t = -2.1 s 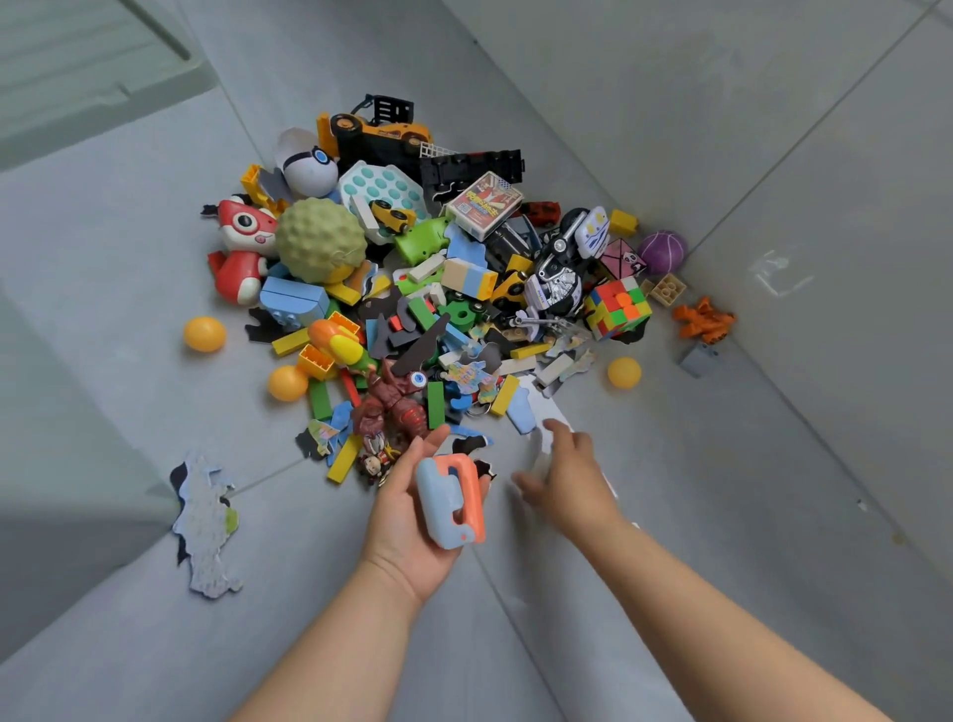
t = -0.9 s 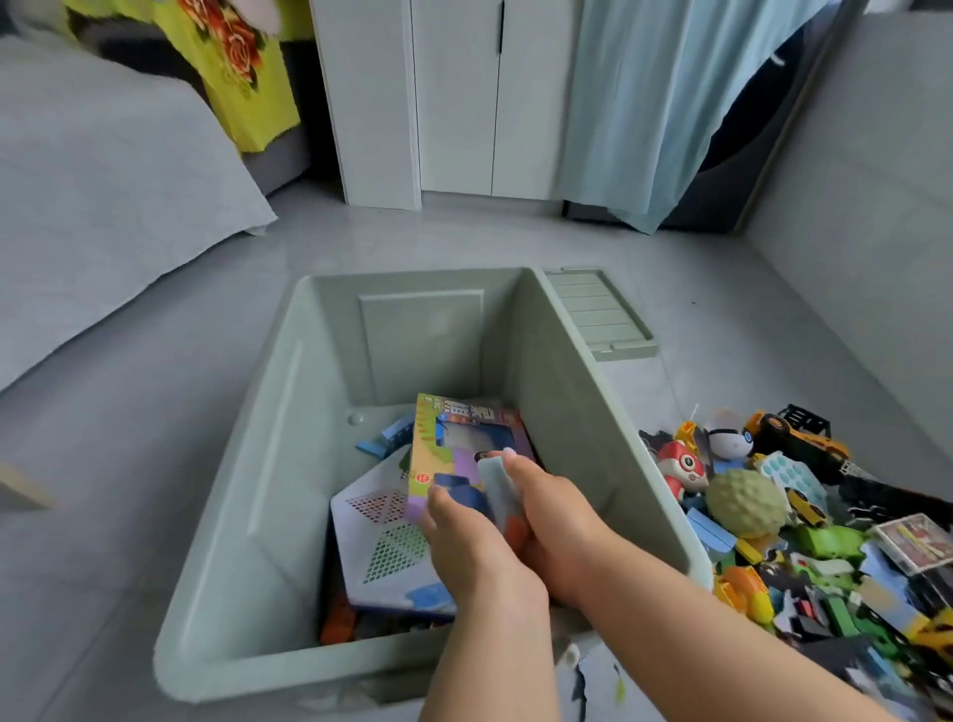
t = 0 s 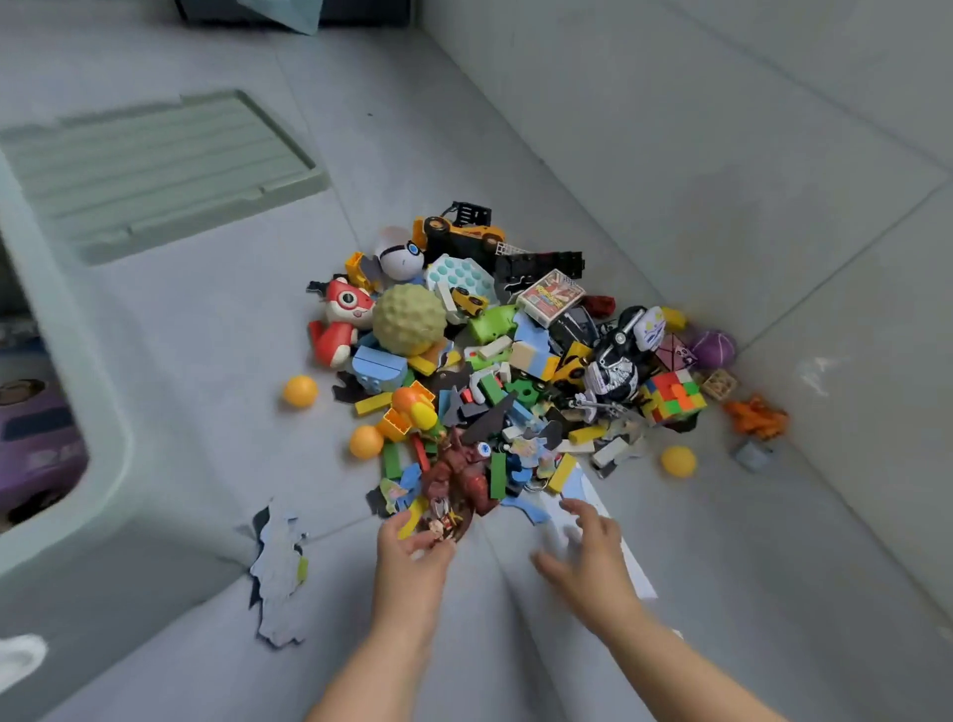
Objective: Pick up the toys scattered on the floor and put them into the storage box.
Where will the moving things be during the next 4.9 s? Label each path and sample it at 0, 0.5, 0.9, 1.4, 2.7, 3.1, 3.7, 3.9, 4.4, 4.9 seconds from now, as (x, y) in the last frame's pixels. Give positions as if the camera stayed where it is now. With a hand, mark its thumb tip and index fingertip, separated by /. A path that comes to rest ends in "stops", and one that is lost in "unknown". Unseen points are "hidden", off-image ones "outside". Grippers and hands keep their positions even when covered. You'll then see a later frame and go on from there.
dark red dinosaur figure: (459, 473) (458, 472) (409, 499) (365, 523) (417, 525) (419, 528) (417, 410) (31, 180) (7, 389) outside
green rectangular block: (497, 475) (497, 475) (497, 475) (513, 501) (483, 550) (474, 559) (450, 419) outside hidden hidden
black rectangular block: hidden hidden hidden hidden (569, 505) (500, 555) (520, 426) (315, 295) outside outside
left hand: (453, 541)/(420, 508) (459, 494)/(437, 468) (422, 489)/(415, 483) (376, 508)/(371, 507) (435, 529)/(410, 503) (433, 545)/(403, 506) (426, 427)/(379, 367) outside outside (360, 597)/(294, 534)
right hand: (532, 549)/(554, 501) (474, 491)/(477, 472) (507, 494)/(511, 477) (496, 504)/(498, 494) (550, 505)/(547, 492) (493, 562)/(479, 531) (464, 438)/(468, 409) (88, 320)/(92, 280) outside (390, 573)/(390, 483)

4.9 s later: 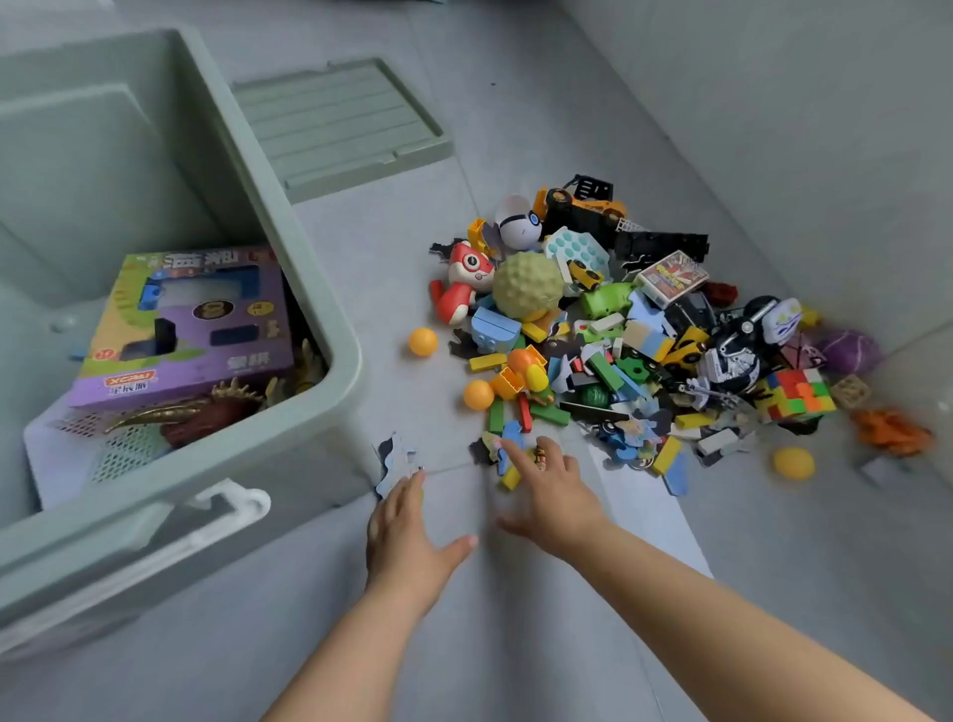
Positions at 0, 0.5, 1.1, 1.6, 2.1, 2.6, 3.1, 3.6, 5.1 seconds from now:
large flat animal puzzle piece: (395, 464) (421, 467) (533, 432) (289, 177) (240, 321) stops
yellow rectangular block: (512, 476) (560, 492) (585, 450) (387, 198) (196, 284) stops
small patterned puzzle piece: hidden (568, 500) (568, 500) (568, 500) (568, 500) (569, 503) (523, 507) (520, 506) (463, 530)
long dark flat puzzle piece: hidden hidden hidden (576, 428) (576, 428) (576, 428) (581, 427) (582, 431) (486, 518)
left hand: (472, 527)/(417, 464) (441, 506)/(405, 455) (504, 448)/(524, 425) (230, 269)/(170, 174) (419, 234)/(362, 173) (537, 498)/(525, 484) (505, 460)/(540, 454) (476, 460)/(524, 447) (431, 482)/(468, 469)
right hand: (495, 514)/(500, 435) (550, 496)/(551, 445) (557, 442)/(584, 396) (133, 165)/(136, 76) (468, 214)/(426, 227) (562, 513)/(563, 480) (575, 453)/(579, 421) (603, 459)/(599, 432) (539, 548)/(539, 458)

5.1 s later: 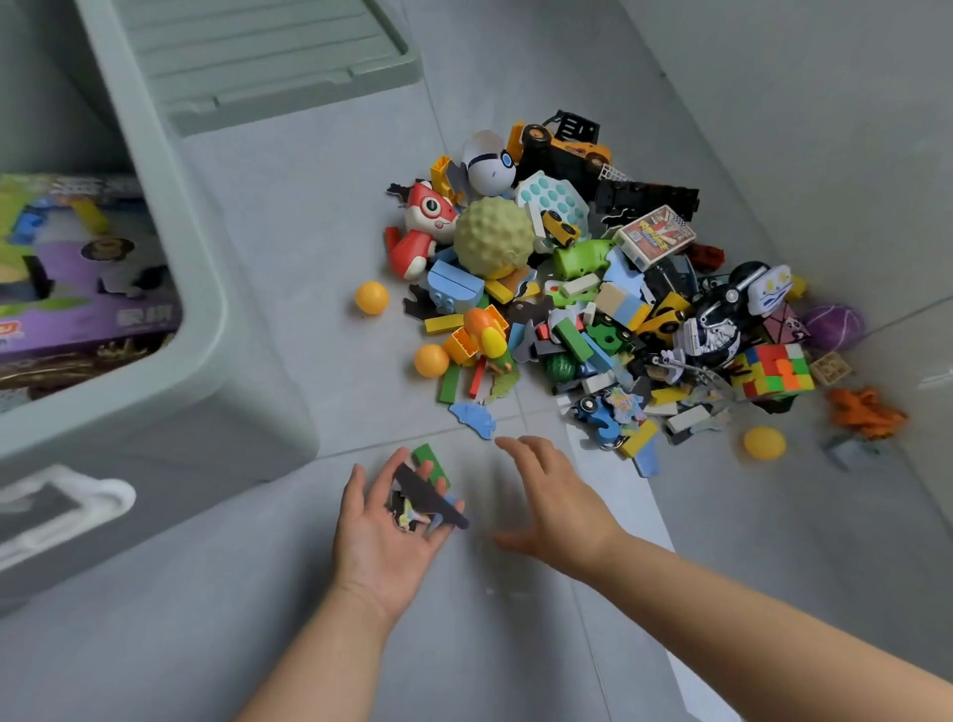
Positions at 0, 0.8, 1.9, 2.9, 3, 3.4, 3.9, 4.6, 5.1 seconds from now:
small patterned puzzle piece: (405, 511) (354, 506) hidden hidden hidden hidden hidden hidden hidden
long dark flat puzzle piece: (432, 497) (393, 522) (457, 491) hidden hidden hidden hidden hidden hidden
green rectangular block: (430, 464) (353, 494) (426, 500) (485, 471) hidden hidden hidden hidden hidden
blue toy train: (599, 420) (599, 420) (600, 419) (526, 464) (510, 475) (272, 433) outside hidden hidden
yellow rectangular block: (639, 438) (639, 438) hidden (504, 501) hidden hidden hidden hidden hidden
blue whale puzzle piece: (646, 459) (646, 459) (646, 459) (646, 459) (646, 459) (646, 459) (646, 459) (646, 459) (629, 474)
left hand: (369, 458)/(414, 443) (299, 449)/(364, 426) (405, 446)/(450, 428) (451, 417)/(505, 403) (460, 395)/(519, 381) unknown
right hand: (489, 531)/(495, 433) (360, 484)/(381, 450) (588, 433)/(607, 387) (517, 492)/(507, 445) (493, 507)/(475, 449) unknown

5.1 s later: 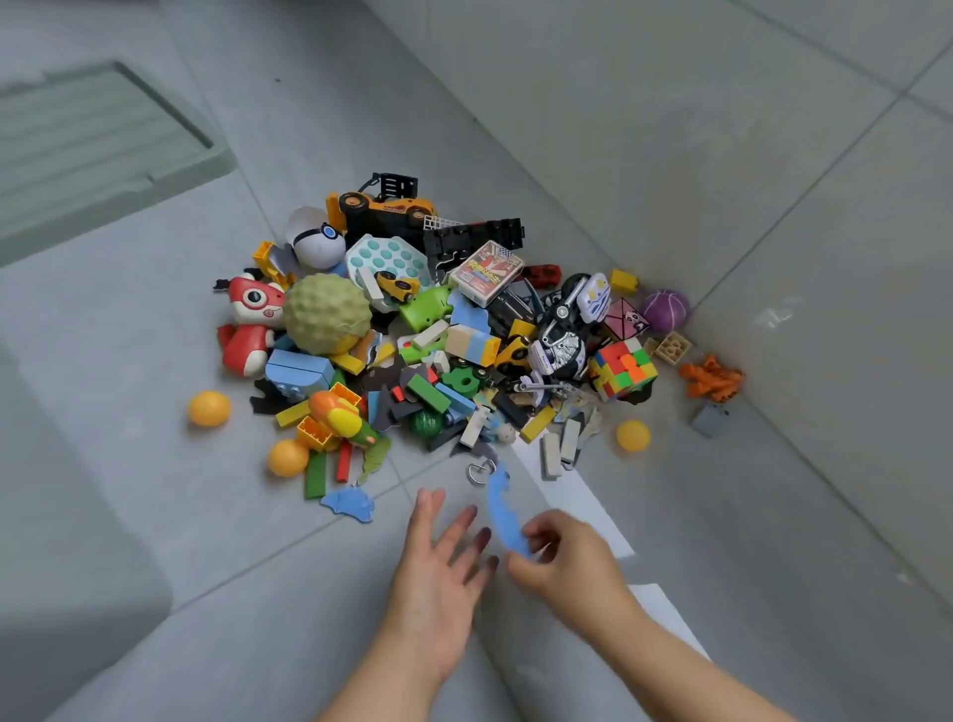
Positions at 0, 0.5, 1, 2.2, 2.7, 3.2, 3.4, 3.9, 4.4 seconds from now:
blue whale puzzle piece: (505, 517) (387, 556) (339, 599) (374, 593) (373, 559) (363, 574) (363, 561) (360, 573) (383, 586)
rabbit figure keychain: (496, 442) hidden hidden hidden (414, 556) (394, 565) (390, 551) (394, 564) (394, 551)
dark dolphin puzzle piece: hidden hidden hidden (478, 509) (466, 516) (454, 523) (460, 518) (473, 507) (351, 584)
black rectangular block: hidden hidden hidden hidden (509, 516) (480, 502) (340, 602) (338, 602) (327, 601)
left hand: (430, 489)/(455, 483) (352, 502)/(395, 484) (305, 546)/(357, 531) (328, 544)/(386, 523) (350, 524)/(397, 504) (316, 538)/(373, 517) (319, 535)/(375, 512) (319, 545)/(363, 516) (313, 539)/(360, 509)
right hand: (502, 560)/(519, 543) (447, 464)/(465, 389) (431, 490)/(451, 457) (491, 514)/(496, 493) (399, 570)/(419, 514) (485, 515)/(489, 496) (377, 575)/(392, 536) (481, 517)/(494, 484) (441, 488)/(443, 462)

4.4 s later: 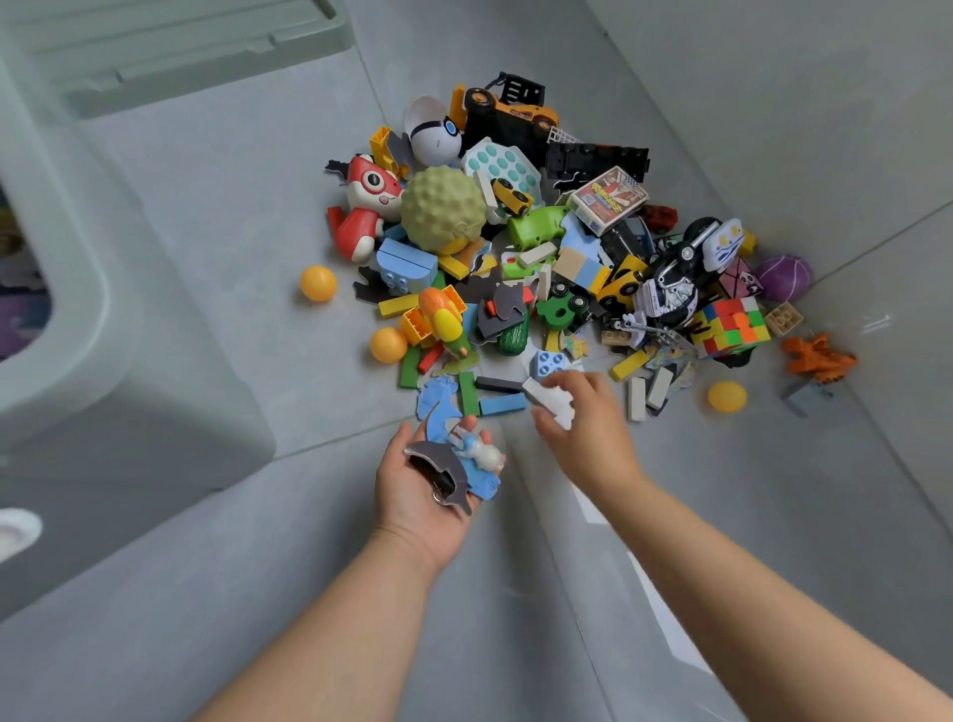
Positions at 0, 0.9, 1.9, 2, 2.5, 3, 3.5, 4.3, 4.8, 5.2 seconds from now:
blue whale puzzle piece: (476, 476) (461, 477) (408, 412) (395, 413) (417, 234) hidden hidden hidden hidden hidden
dark dolphin puzzle piece: (444, 469) (424, 456) (390, 449) (377, 449) hidden hidden hidden hidden hidden hidden
white rectangular block: (546, 399) (414, 474) (396, 471) (385, 474) hidden hidden hidden hidden hidden hidden
black rectangular block: (497, 384) (497, 384) (442, 445) (431, 447) hidden hidden hidden hidden hidden hidden
blue rectangular block: (503, 403) (503, 403) (435, 464) (423, 467) hidden hidden hidden hidden hidden hidden
green rectangular block: (468, 393) (468, 393) (469, 388) (468, 384) (444, 292) hidden hidden hidden hidden hidden
white rectangular block: (636, 399) (636, 399) (636, 399) (636, 399) (636, 399) (636, 399) (636, 399) (636, 399) (636, 399) (615, 437)
white rectangular block: (660, 387) (660, 387) (660, 387) (660, 387) (660, 387) (660, 387) (660, 387) (660, 387) (660, 387) (588, 416)
left hand: (413, 422)/(459, 404) (386, 423)/(444, 400) (384, 417)/(429, 393) (373, 420)/(419, 395) (400, 252)/(482, 236) outside (606, 394)/(583, 288) (609, 420)/(609, 407) (558, 429)/(565, 431) (520, 409)/(526, 405)
right hand: (537, 402)/(541, 379) (493, 411)/(489, 364) (458, 395)/(485, 374) (464, 397)/(478, 375) (432, 293)/(407, 232) outside (535, 399)/(511, 405) (647, 420)/(653, 403) (585, 461)/(648, 421) (567, 446)/(578, 421)

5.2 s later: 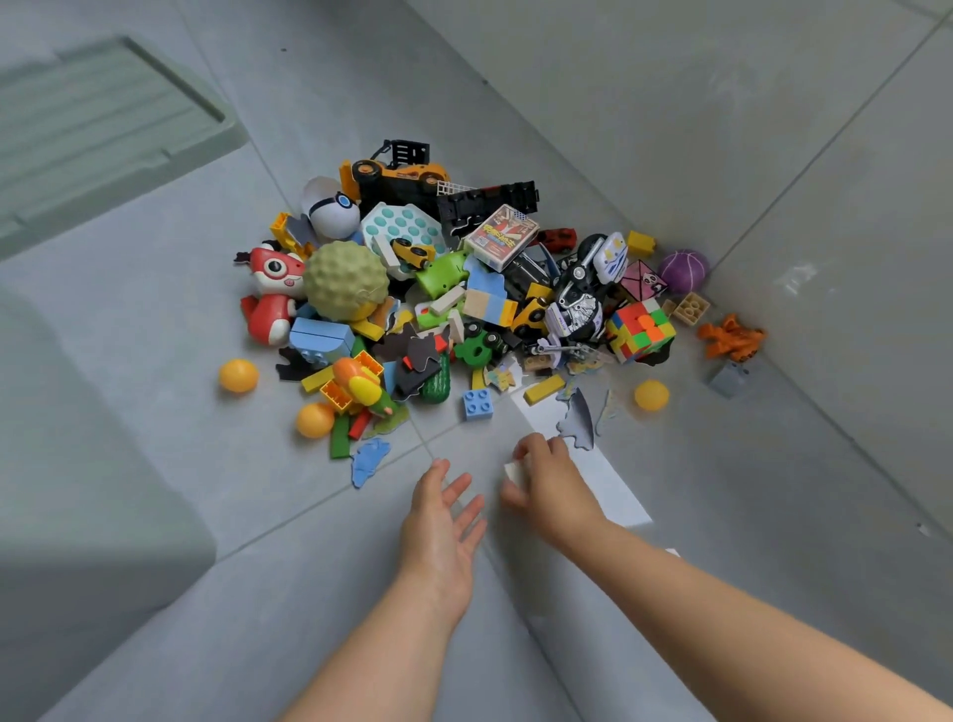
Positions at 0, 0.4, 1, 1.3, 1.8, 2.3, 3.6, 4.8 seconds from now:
white rectangular block: (515, 473) (418, 497) (477, 485) (468, 484) (472, 476) (457, 470) hidden hidden
white rectangular block: (503, 456) (444, 494) (481, 482) (483, 487) (485, 474) (472, 475) hidden hidden
light blue studded brick: (478, 403) (479, 404) (446, 481) (460, 464) (459, 447) (450, 453) outside hidden
orange ping-pong ball: (651, 396) (651, 396) (645, 393) (573, 431) (447, 493) (440, 497) hidden hidden
gray sea animal puzzle piece: (576, 420) (576, 420) (576, 420) (576, 420) (576, 420) (568, 446) outside hidden
left hand: (442, 458)/(454, 450) (393, 439)/(440, 432) (430, 437)/(464, 427) (415, 431)/(459, 416) (417, 429)/(455, 411) (407, 433)/(447, 417) unknown
right hand: (505, 480)/(513, 452) (482, 415)/(476, 372) (627, 398)/(650, 363) (538, 422)/(548, 395) (558, 403)/(609, 374) (548, 459)/(585, 414) outside (636, 531)/(633, 508)

